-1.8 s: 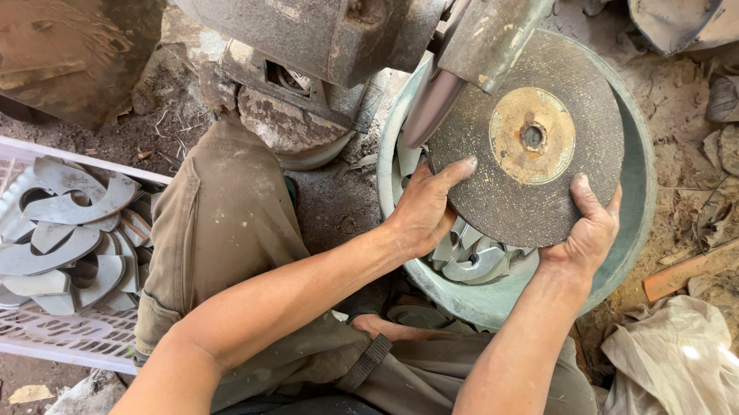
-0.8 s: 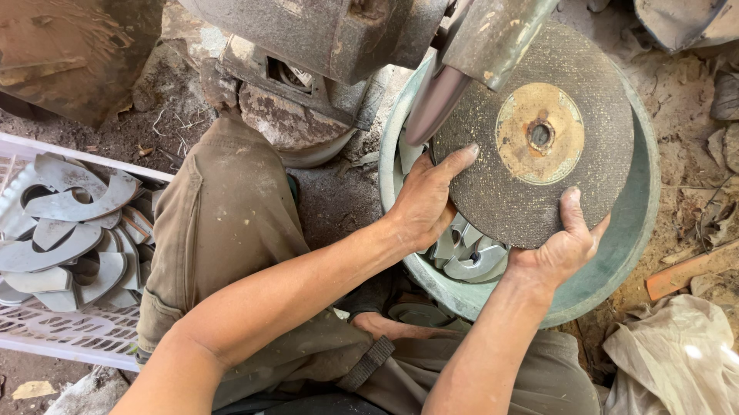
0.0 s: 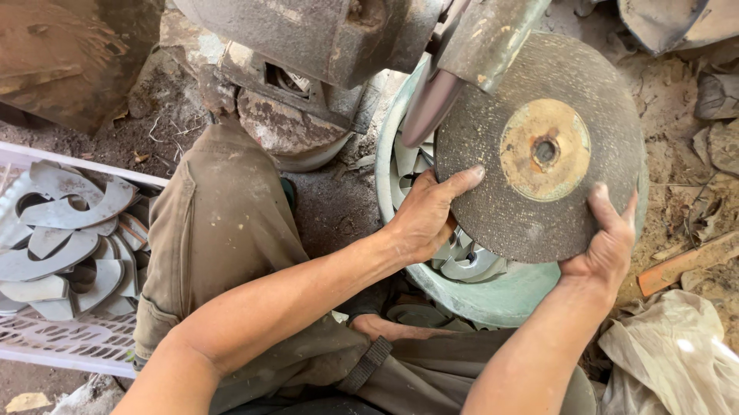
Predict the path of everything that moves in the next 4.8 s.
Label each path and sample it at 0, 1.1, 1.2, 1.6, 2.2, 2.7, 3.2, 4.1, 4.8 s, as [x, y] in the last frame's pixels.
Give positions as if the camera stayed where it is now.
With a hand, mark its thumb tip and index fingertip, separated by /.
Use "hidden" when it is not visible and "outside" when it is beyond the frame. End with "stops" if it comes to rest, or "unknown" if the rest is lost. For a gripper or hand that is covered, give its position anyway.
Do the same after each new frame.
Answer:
large dark abrasive disc: [540, 149] [533, 142] [533, 142] [534, 141] [544, 147] [537, 143] [541, 143] [501, 300] [258, 355]
left hand: [477, 171]/[486, 167] [471, 163]/[473, 155] [471, 163]/[471, 155] [472, 164]/[475, 153] [480, 169]/[486, 160] [483, 172]/[482, 156] [489, 183]/[493, 165] [409, 378]/[385, 311] outside/[131, 374]
right hand: [599, 183]/[631, 159] [581, 191]/[615, 171] [580, 193]/[613, 174] [570, 197]/[604, 183] [616, 209]/[619, 186] [592, 186]/[628, 165] [578, 209]/[615, 200] [645, 358]/[632, 326] [474, 375]/[408, 337]

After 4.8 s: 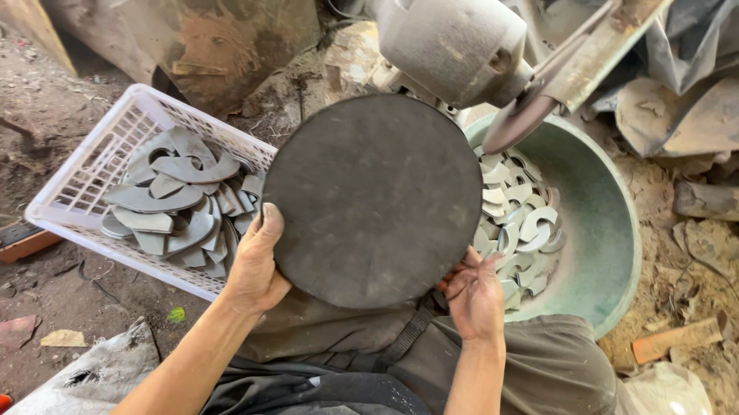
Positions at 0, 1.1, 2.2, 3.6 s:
large dark abrasive disc: [372, 201] [272, 195] [233, 246] [45, 162]
left hand: [269, 210]/[297, 191] [161, 230]/[211, 213] [163, 215]/[183, 205] outside
right hand: [496, 251]/[450, 236] [397, 146]/[393, 104] [287, 264]/[254, 200] [200, 87]/[169, 66]

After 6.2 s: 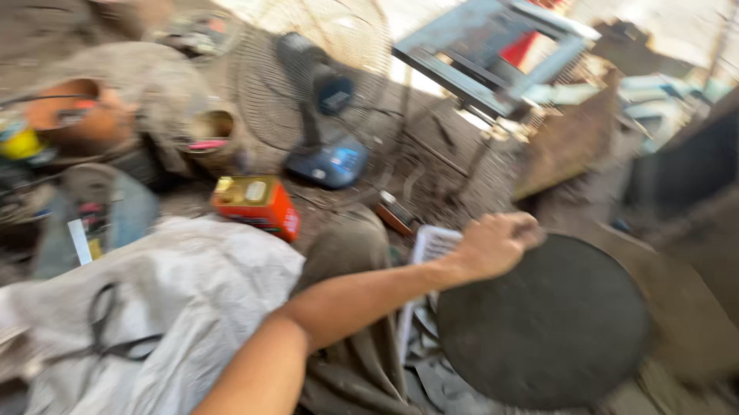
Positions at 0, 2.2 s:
large dark abrasive disc: [543, 322] [452, 345]
left hand: [543, 233]/[536, 226] [505, 301]/[504, 293]

